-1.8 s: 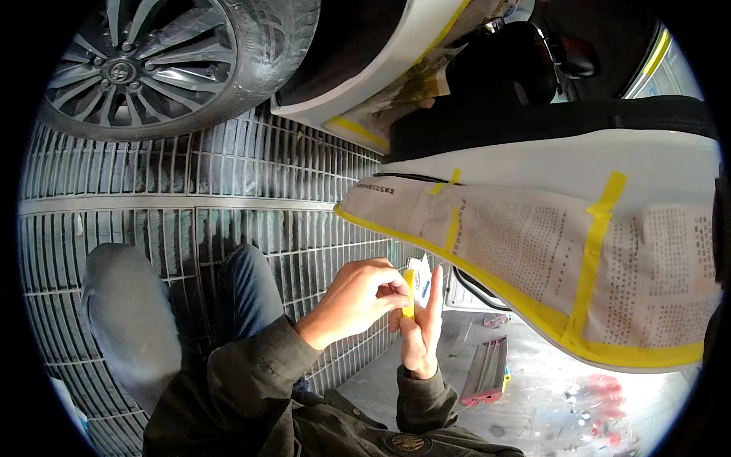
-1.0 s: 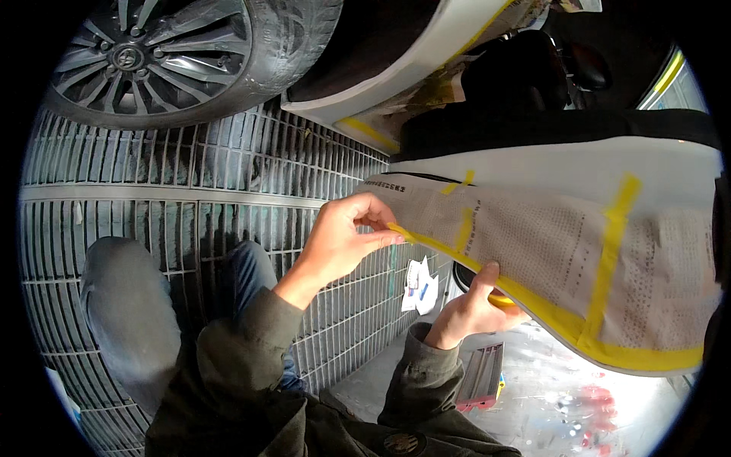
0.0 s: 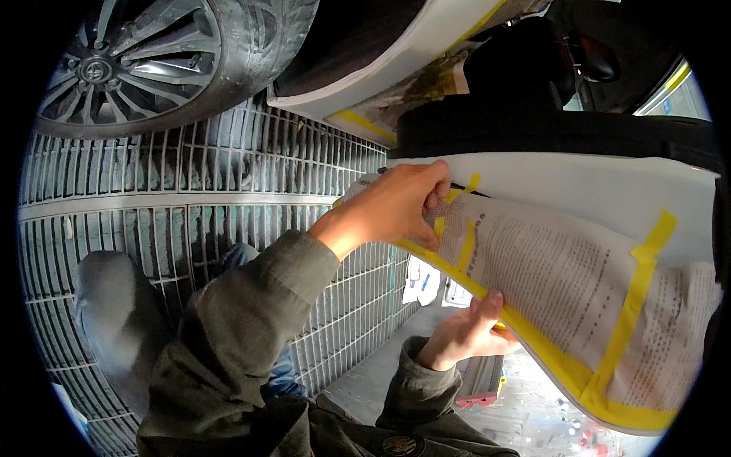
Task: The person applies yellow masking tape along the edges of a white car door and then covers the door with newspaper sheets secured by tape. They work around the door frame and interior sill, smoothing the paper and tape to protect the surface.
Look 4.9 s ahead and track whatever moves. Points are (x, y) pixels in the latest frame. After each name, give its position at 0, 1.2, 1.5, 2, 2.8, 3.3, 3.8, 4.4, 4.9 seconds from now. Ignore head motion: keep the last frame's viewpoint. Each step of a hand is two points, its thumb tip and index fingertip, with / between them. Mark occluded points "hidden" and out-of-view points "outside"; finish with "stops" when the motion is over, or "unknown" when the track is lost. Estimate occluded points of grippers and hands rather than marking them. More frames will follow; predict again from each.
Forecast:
yellow masking tape roll: (498, 328) (498, 338) (494, 332) (489, 322) (469, 291) (457, 290) (433, 277) (407, 237) (379, 264)
white rear car door: (571, 257) (571, 257) (606, 250) (576, 232) (578, 102) (561, 98) (572, 93) (639, 81) (635, 64)
left hand: (433, 241)/(432, 209) (475, 315)/(489, 303) (515, 360)/(545, 341) (434, 275)/(445, 262) (428, 144)/(424, 99) (427, 165)/(400, 115) (423, 156)/(416, 119) (428, 179)/(408, 195) (406, 190)/(386, 212)
right hand: (497, 292)/(517, 292) (488, 304)/(506, 303) (478, 327)/(499, 317) (493, 321)/(516, 315) (470, 295)/(491, 289) (452, 293)/(478, 289) (460, 287)/(464, 271) (528, 176)/(535, 135) unknown

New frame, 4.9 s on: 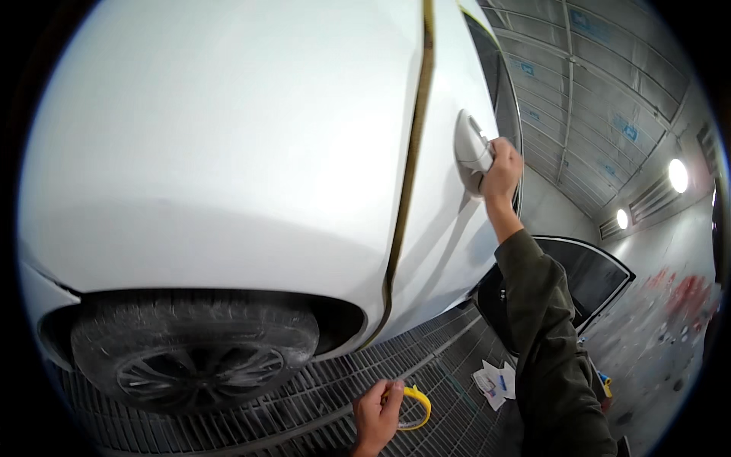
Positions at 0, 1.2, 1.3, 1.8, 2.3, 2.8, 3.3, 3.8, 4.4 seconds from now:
yellow masking tape roll: (409, 408) outside hidden hidden hidden hidden (634, 305) (612, 294) (589, 289)
white rear car door: (457, 194) (510, 122) (519, 135) (534, 127) (460, 177) (421, 206) stops
left hand: (399, 381)/(400, 390) outside unknown
right hand: (500, 140)/(491, 152) (433, 72)/(455, 64) (436, 77)/(458, 68) (489, 91)/(490, 83) (433, 24)/(455, 35) (494, 172)/(482, 156) (605, 306)/(606, 342) (603, 284)/(608, 295) (592, 286)/(592, 293)

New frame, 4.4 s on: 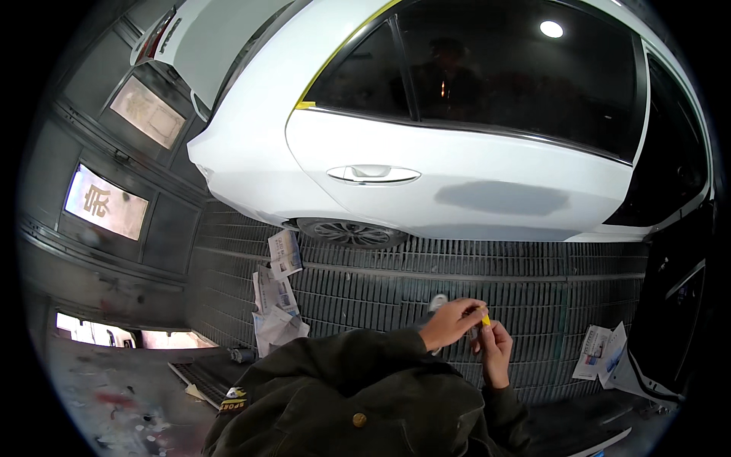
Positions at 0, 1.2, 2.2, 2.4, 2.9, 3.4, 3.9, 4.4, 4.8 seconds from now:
yellow masking tape roll: (484, 324) (572, 280) (567, 315) (563, 338) (596, 343) (648, 398) (650, 412) (649, 419) (646, 392)
left hand: (482, 311)/(484, 305) (568, 271)/(566, 266) (553, 309)/(548, 310) (552, 327)/(547, 327) (530, 312)/(525, 315) (562, 350)/(558, 343) (567, 347)/(562, 340) (571, 353)/(566, 346) (570, 373)/(563, 371)
right hand: (488, 326)/(479, 330) (576, 281)/(569, 287) (570, 316)/(565, 318) (567, 339)/(562, 339) (597, 345)/(591, 344) (659, 392)/(661, 391) (660, 409)/(658, 409) (668, 399)/(665, 401) (638, 355)/(635, 357)

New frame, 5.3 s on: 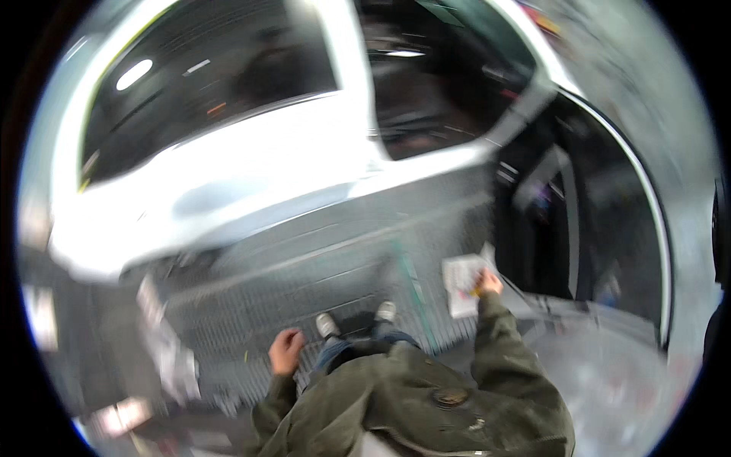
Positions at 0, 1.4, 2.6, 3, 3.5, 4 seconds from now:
yellow masking tape roll: (480, 282) (471, 329) hidden (443, 309) (443, 321) (457, 318)
stack of folded newspapers: (464, 286) (464, 286) (464, 286) (461, 284) (440, 281) (436, 269)
left hand: (298, 336)/(299, 334) (380, 328)/(379, 318) (381, 284)/(381, 282) (391, 277)/(387, 277) (408, 286)/(401, 292) (432, 291)/(431, 294)
right hand: (483, 267)/(479, 273) (469, 324)/(471, 329) (441, 304)/(442, 309) (449, 294)/(448, 300) (443, 311)/(438, 313) (448, 317)/(449, 318)

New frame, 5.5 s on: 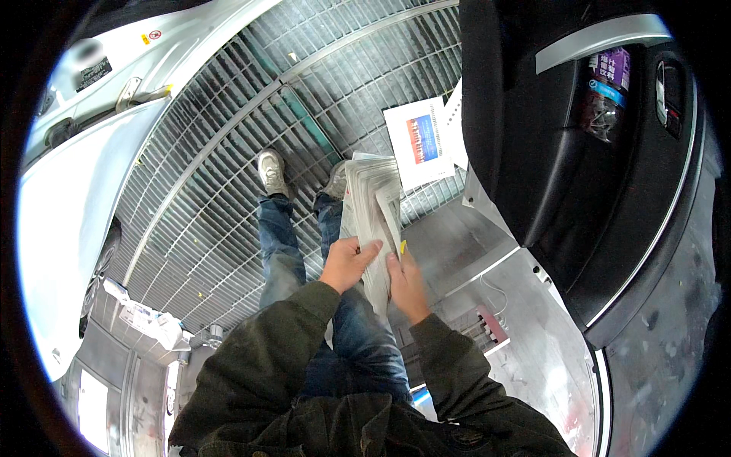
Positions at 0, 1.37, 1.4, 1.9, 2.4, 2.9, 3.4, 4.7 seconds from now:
yellow masking tape roll: (403, 250) (466, 279) (470, 282) (421, 239) (503, 238) (525, 388) (517, 417) (517, 391)
stack of folded newspapers: (371, 223) (387, 165) stops
newspaper sheet with photo: hidden (383, 236) (386, 239) (424, 293) outside outside outside outside
left hand: (377, 243)/(375, 249) (409, 287)/(426, 268) (408, 288)/(425, 270) (264, 454)/(247, 421) unknown
right hand: (388, 256)/(389, 245) (430, 304)/(438, 287) (432, 304)/(442, 286) (414, 243)/(433, 218) (462, 236)/(463, 234) (470, 406)/(484, 407) (464, 426)/(493, 431) (456, 414)/(482, 412)

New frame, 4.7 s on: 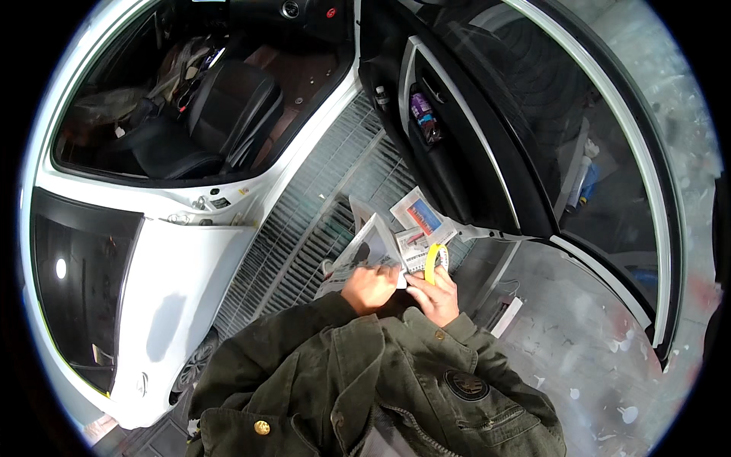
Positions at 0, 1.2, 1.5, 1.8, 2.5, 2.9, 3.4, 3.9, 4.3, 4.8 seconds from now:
yellow masking tape roll: (436, 264) (492, 273) (509, 288) (503, 280) (420, 216) (322, 185) (296, 190) (289, 200) (293, 187) (297, 161)
newspaper sheet with photo: (365, 251) (298, 276) (254, 306) (240, 338) (277, 344) (282, 306) (279, 268) stops
torn newspaper half sheet: hidden (447, 273) (465, 279) (448, 278) (376, 268) (376, 268) (376, 268) hidden hidden hidden
left hand: (388, 281)/(391, 268) (249, 258)/(248, 253) (189, 302)/(184, 305) (197, 354)/(195, 358) (268, 378)/(264, 370) (292, 344)/(280, 335) (301, 243)/(297, 244) (284, 205)/(285, 202) (267, 219)/(267, 218) (254, 226)/(255, 227)
right hand: (410, 294)/(411, 275) (482, 268)/(482, 278) (496, 279)/(499, 292) (485, 271)/(489, 280) (407, 224)/(413, 225) (319, 192)/(320, 192) (300, 187)/(288, 184) (294, 198)/(282, 198) (295, 189)/(289, 187) (296, 163)/(302, 160)

